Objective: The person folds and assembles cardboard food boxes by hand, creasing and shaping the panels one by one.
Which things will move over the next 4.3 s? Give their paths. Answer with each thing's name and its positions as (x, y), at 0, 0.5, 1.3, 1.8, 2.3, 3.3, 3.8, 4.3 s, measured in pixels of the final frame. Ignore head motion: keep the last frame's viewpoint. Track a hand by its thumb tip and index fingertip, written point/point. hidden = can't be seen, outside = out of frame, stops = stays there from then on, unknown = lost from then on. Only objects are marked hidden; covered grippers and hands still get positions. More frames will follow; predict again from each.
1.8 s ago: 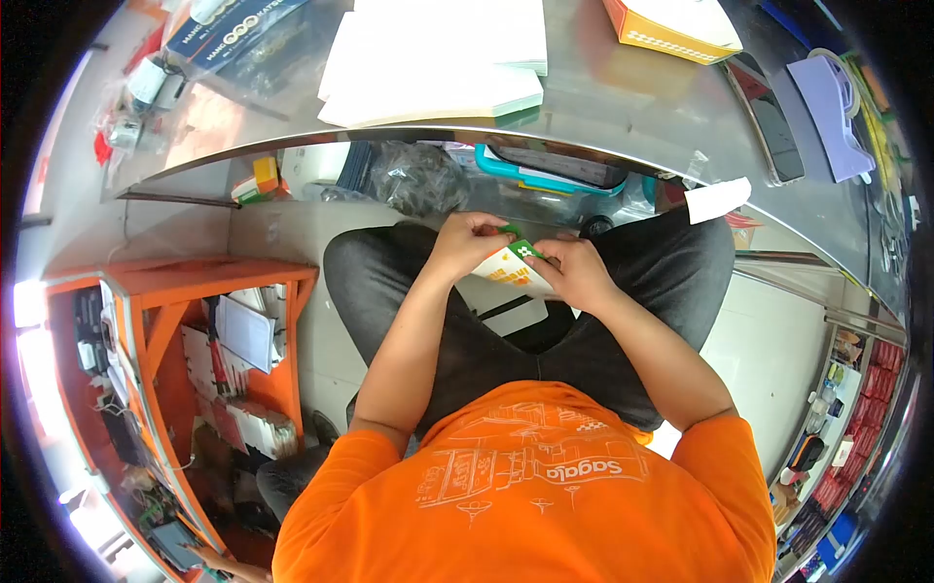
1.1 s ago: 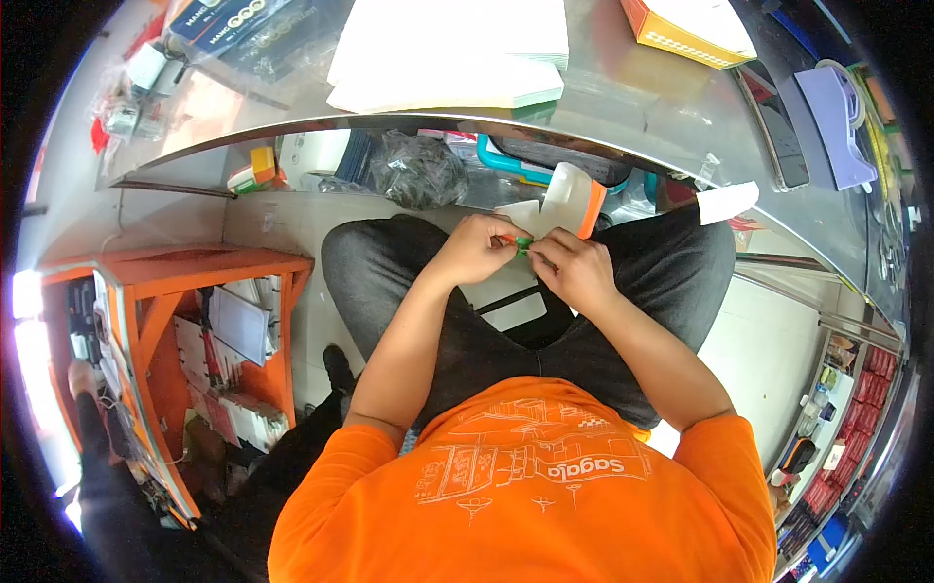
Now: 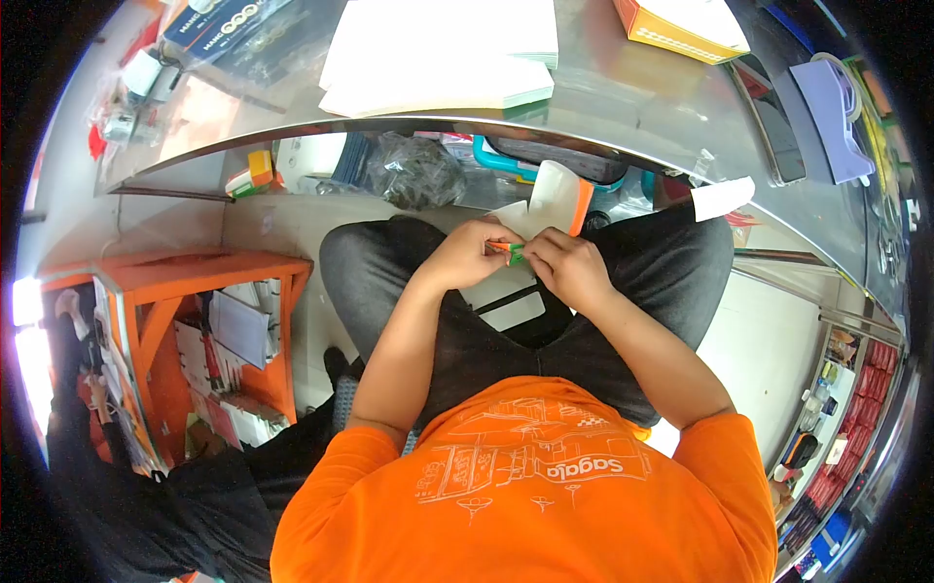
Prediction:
orange, green and white cardboard food box: (544, 216) (555, 218) (541, 256) (517, 272) (493, 344) outside outside outside
orange, green and white cardboard food box blank: (441, 50) (441, 50) (441, 50) (441, 50) (441, 50) (441, 50) (441, 50) outside
left hand: (505, 258)/(520, 245) (510, 260)/(523, 246) (499, 204)/(501, 213) (523, 248)/(523, 246) (434, 237)/(470, 231) (681, 119)/(656, 40) (674, 91)/outside (417, 109)/(406, 45)
right hand: (531, 257)/(532, 253) (529, 260)/(534, 245) (596, 193)/(594, 181) (562, 216)/(573, 226) (534, 467)/(517, 442) (722, 43)/(680, 11) (703, 71)/(670, 33) (610, 113)/(582, 57)

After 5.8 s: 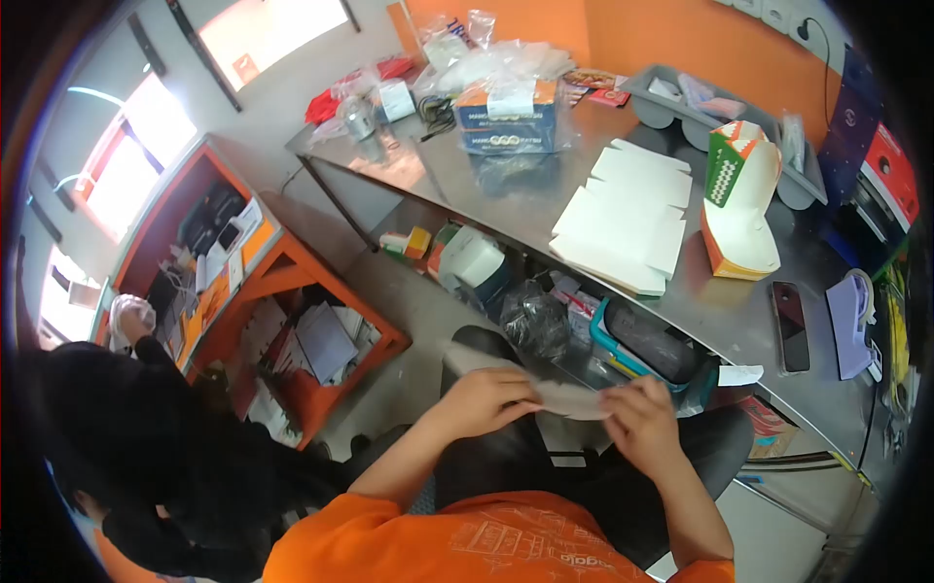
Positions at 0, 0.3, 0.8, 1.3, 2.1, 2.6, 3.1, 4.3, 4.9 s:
orange, green and white cardboard food box blank: (537, 391) (608, 378) (603, 397) (608, 379) (609, 361) (608, 363) (607, 365) (613, 359) (616, 372)
left hand: (533, 409)/(531, 404) (611, 381)/(611, 370) (608, 399)/(611, 393) (608, 374)/(613, 367) (611, 371)/(614, 368) (608, 377)/(613, 371) (611, 379)/(615, 375) (614, 376)/(620, 367) (605, 374)/(610, 366)
right hand: (610, 415)/(608, 403) (650, 387)/(655, 371) (634, 384)/(634, 385) (609, 392)/(624, 369) (625, 379)/(629, 375) (624, 380)/(629, 378) (622, 385)/(626, 385) (619, 382)/(622, 377) (656, 369)/(666, 364)

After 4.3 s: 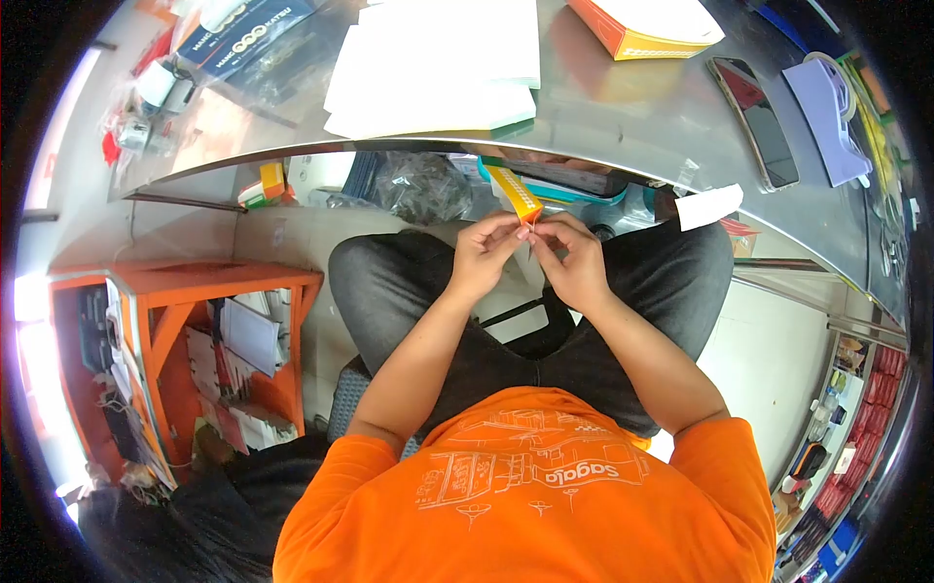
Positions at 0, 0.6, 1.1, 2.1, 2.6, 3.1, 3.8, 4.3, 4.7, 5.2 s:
orange, green and white cardboard food box blank: (517, 207) (528, 219) (532, 235) (534, 242) (500, 243) (506, 252) (502, 254) (501, 255) (506, 261) (513, 276)
left hand: (524, 233)/(527, 218) (512, 234)/(513, 221) (464, 217)/(473, 206) (464, 225)/(471, 210) (495, 237)/(489, 227) (502, 247)/(508, 239) (499, 252)/(507, 240) (499, 255)/(508, 241) (499, 259)/(507, 248) (503, 266)/(513, 235)
right hand: (534, 240)/(535, 231) (578, 202)/(588, 190) (576, 197)/(566, 192) (573, 206)/(568, 194) (530, 252)/(529, 241) (523, 258)/(525, 249) (524, 256)/(532, 255) (524, 256)/(533, 258) (520, 263)/(523, 251) (517, 278)/(520, 273)

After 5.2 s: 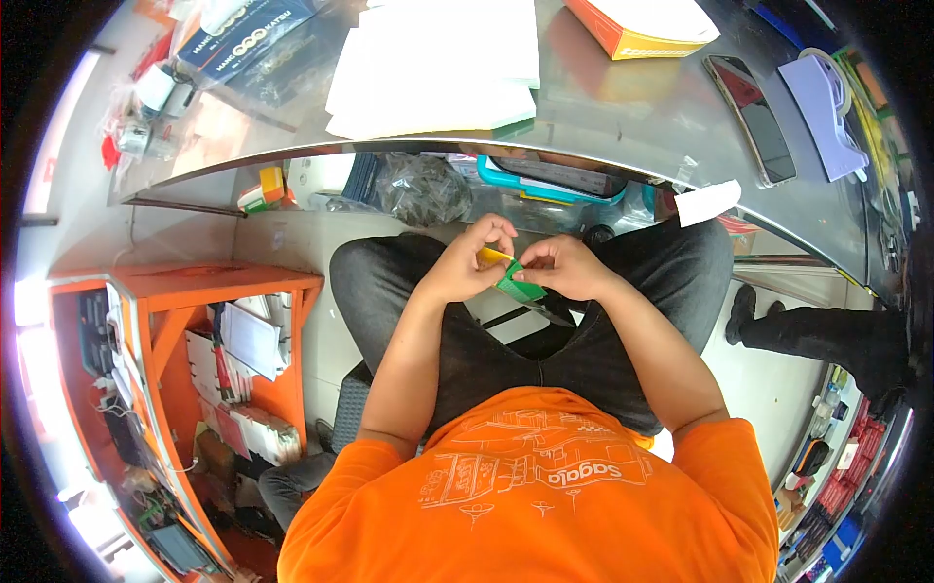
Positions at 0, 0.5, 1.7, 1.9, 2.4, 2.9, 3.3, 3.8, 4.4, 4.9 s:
orange, green and white cardboard food box blank: (514, 275) (513, 272) (541, 258) (508, 229) (521, 263) (519, 265) (515, 251) (519, 279) (522, 286) (510, 299)
left hand: (504, 266)/(514, 235) (492, 224)/(479, 204) (539, 279)/(532, 223) (498, 246)/(483, 194) (503, 271)/(496, 262) (502, 271)/(506, 265) (506, 263)/(512, 261) (512, 278)/(513, 273) (511, 284)/(514, 275) (513, 290)/(516, 280)
right hand: (518, 278)/(521, 273) (517, 272)/(525, 272) (536, 251)/(537, 245) (549, 253)/(541, 244) (552, 265)/(540, 255) (529, 278)/(528, 274) (535, 272)/(539, 272) (528, 288)/(529, 285) (525, 290)/(529, 286) (528, 298)/(529, 292)

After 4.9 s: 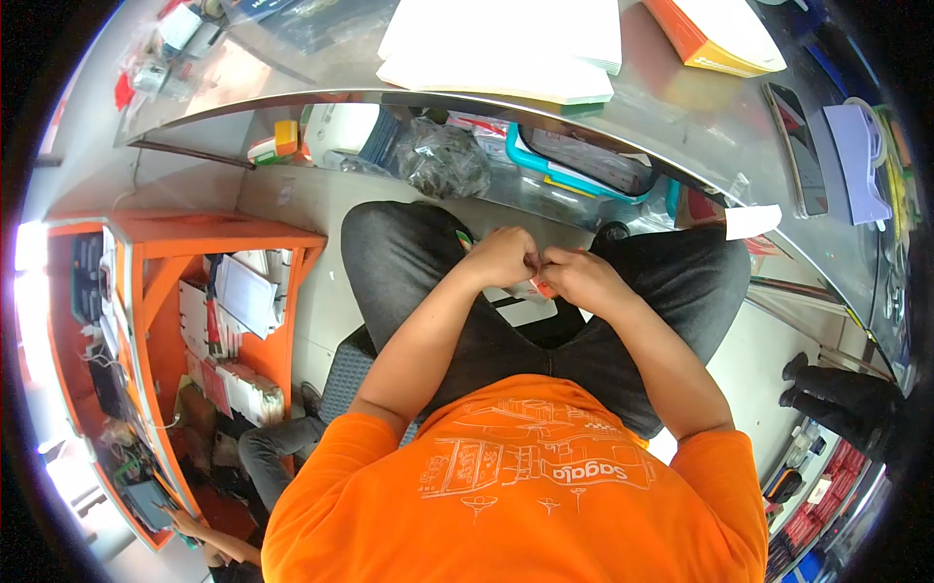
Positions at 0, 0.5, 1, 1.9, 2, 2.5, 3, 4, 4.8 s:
orange, green and white cardboard food box blank: (528, 283) (531, 296) (549, 304) (542, 215) (543, 216) (540, 234) (546, 227) (543, 245) (522, 215)
left hand: (532, 274)/(535, 264) (531, 278)/(537, 251) (537, 293)/(543, 264) (530, 258)/(539, 224) (510, 232)/(517, 208) (530, 230)/(532, 218) (535, 234)/(537, 227) (547, 247)/(549, 228) (541, 211)/(545, 209)
right hand: (547, 285)/(549, 278) (550, 282)/(545, 275) (549, 279)/(547, 268) (598, 218)/(591, 194) (592, 215)/(589, 190) (566, 230)/(567, 208) (568, 222)/(567, 214) (572, 220)/(563, 201) (568, 225)/(573, 207)

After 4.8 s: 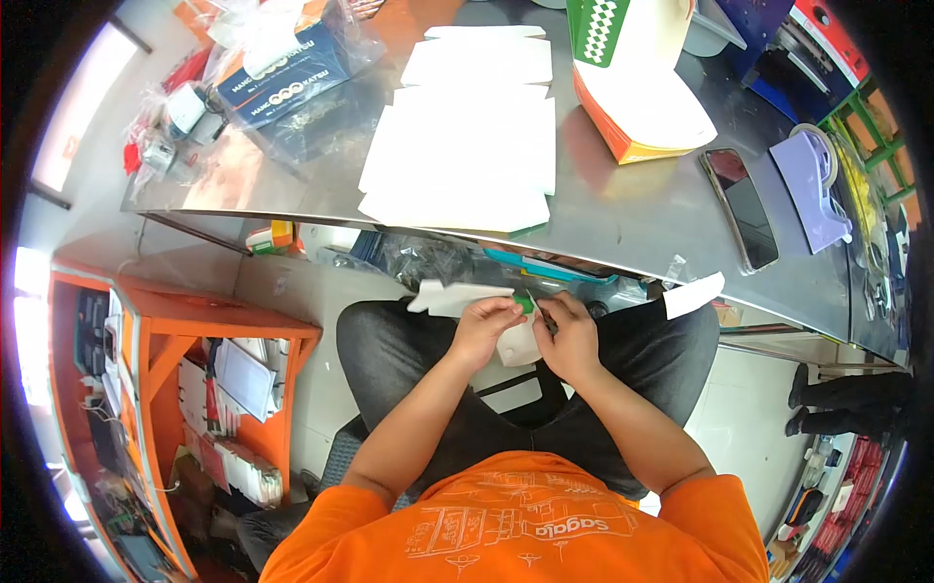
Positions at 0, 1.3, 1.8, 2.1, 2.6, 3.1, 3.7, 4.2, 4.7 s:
orange, green and white cardboard food box blank: (496, 313) (472, 311) (471, 317) (481, 293) (541, 322) (535, 311) (523, 365) (520, 375) (535, 378)
left hand: (514, 307)/(517, 305) (505, 317)/(497, 293) (449, 305)/(486, 286) (520, 313)/(515, 295) (529, 357)/(538, 331) (519, 304)/(517, 288) (511, 307)/(503, 293) (515, 320)/(513, 315) (517, 330)/(519, 328)
right hand: (537, 318)/(540, 302) (542, 320)/(544, 317) (542, 323)/(540, 316) (542, 322)/(536, 310) (586, 279)/(578, 280) (527, 328)/(531, 314) (557, 304)/(551, 286) (549, 316)/(545, 314) (551, 324)/(549, 318)

